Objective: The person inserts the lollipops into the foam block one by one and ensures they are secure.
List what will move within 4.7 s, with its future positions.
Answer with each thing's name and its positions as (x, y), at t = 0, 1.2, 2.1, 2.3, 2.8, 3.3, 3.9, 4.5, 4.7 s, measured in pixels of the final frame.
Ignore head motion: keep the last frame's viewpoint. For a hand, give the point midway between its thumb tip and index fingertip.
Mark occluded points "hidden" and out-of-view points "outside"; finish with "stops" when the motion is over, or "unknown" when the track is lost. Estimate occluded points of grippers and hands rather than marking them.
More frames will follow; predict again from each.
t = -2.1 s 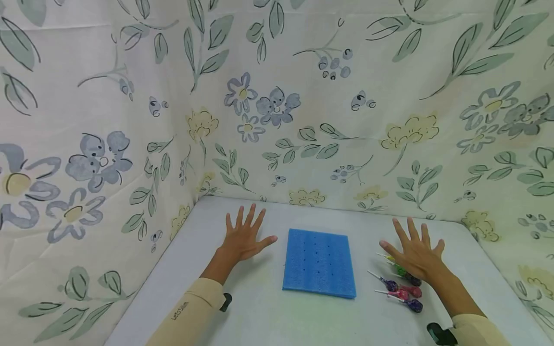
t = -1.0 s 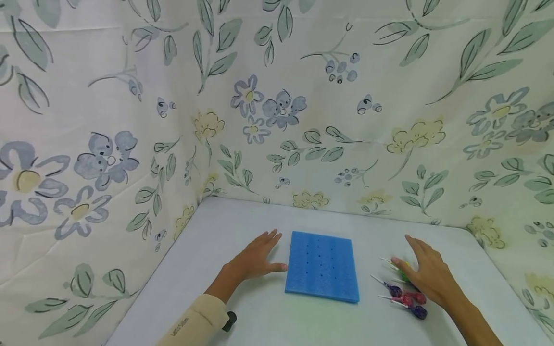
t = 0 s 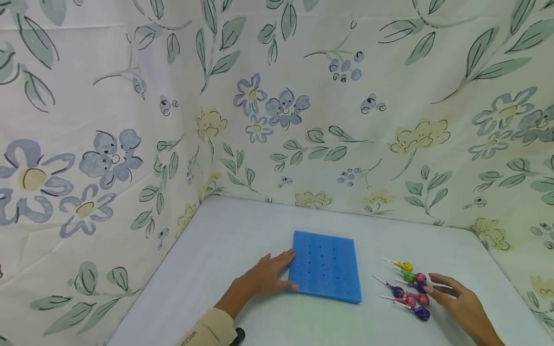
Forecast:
dark purple and red lollipop: (422, 287) (425, 283) (425, 272) (418, 269) (407, 263) (390, 258) (360, 250) (343, 247) (339, 245)
right hand: (428, 280) (425, 282) (420, 270) (417, 267) (402, 270) (384, 266) (356, 257) (339, 252) (334, 251)

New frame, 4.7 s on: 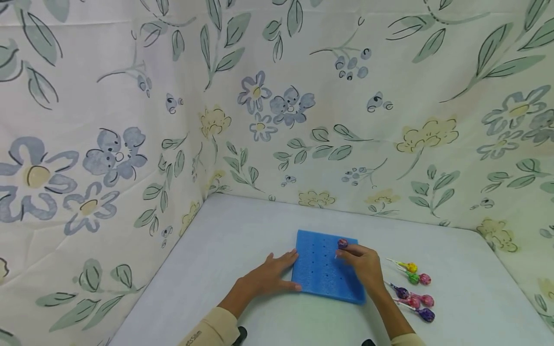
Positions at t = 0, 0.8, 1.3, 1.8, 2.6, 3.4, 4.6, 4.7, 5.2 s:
dark purple and red lollipop: (343, 245) (328, 237) (321, 233) (317, 233) stops
right hand: (338, 251) (323, 245) (317, 241) (314, 241) (315, 242) (333, 245) (369, 261) (373, 262) (395, 270)

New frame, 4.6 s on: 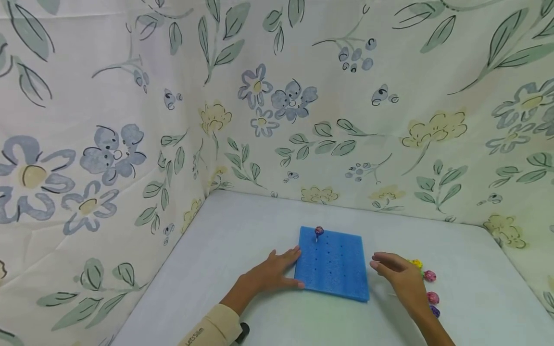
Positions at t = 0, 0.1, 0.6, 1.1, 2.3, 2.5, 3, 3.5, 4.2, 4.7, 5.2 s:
pink lollipop: (433, 298) (433, 298) (433, 298) (433, 298) (433, 298) (433, 298) (432, 299) (436, 293) (443, 278) (433, 274) (418, 267)
right hand: (373, 259) (377, 260) (399, 268) (420, 274) (437, 290) (437, 292) (432, 295) (435, 290) (442, 275) (431, 274) (414, 273)

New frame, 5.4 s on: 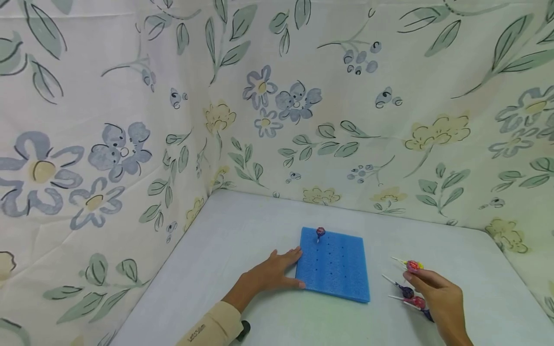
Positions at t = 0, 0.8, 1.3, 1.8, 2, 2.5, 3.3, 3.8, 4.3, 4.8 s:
pink lollipop: (412, 266) (385, 259) (370, 254) (358, 251) (353, 249) (343, 246) (330, 241) (324, 239) stops
right hand: (408, 274) (383, 264) (367, 259) (354, 255) (349, 253) (339, 251) (326, 246) (321, 244) stops

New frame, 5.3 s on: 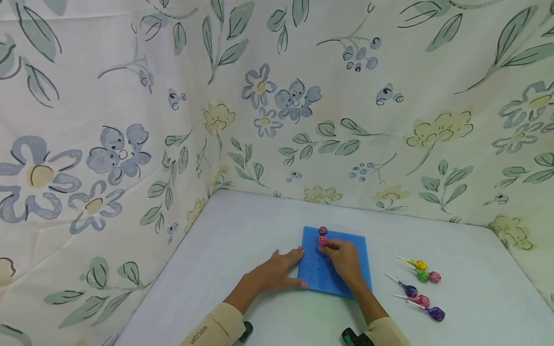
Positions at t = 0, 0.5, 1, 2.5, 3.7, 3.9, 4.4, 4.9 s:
right hand: (320, 247) (326, 248) (339, 253) (393, 272) (439, 291) (441, 295) (433, 304) (427, 311)

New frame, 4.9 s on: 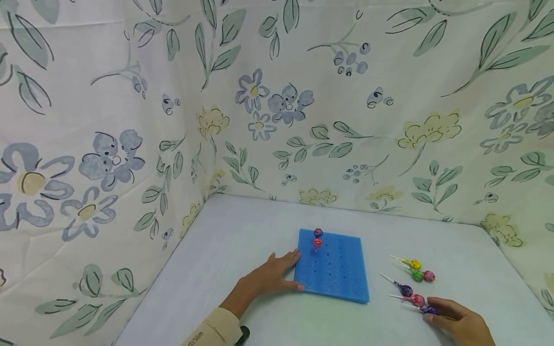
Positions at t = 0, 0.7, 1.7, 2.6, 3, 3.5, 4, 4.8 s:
purple and blue lollipop: (431, 311) (436, 295) (421, 275) (388, 266) (376, 263) (366, 257) (358, 255) (341, 251)
right hand: (422, 310) (433, 292) (416, 272) (386, 273) (372, 268) (366, 263) (356, 259) (337, 257)

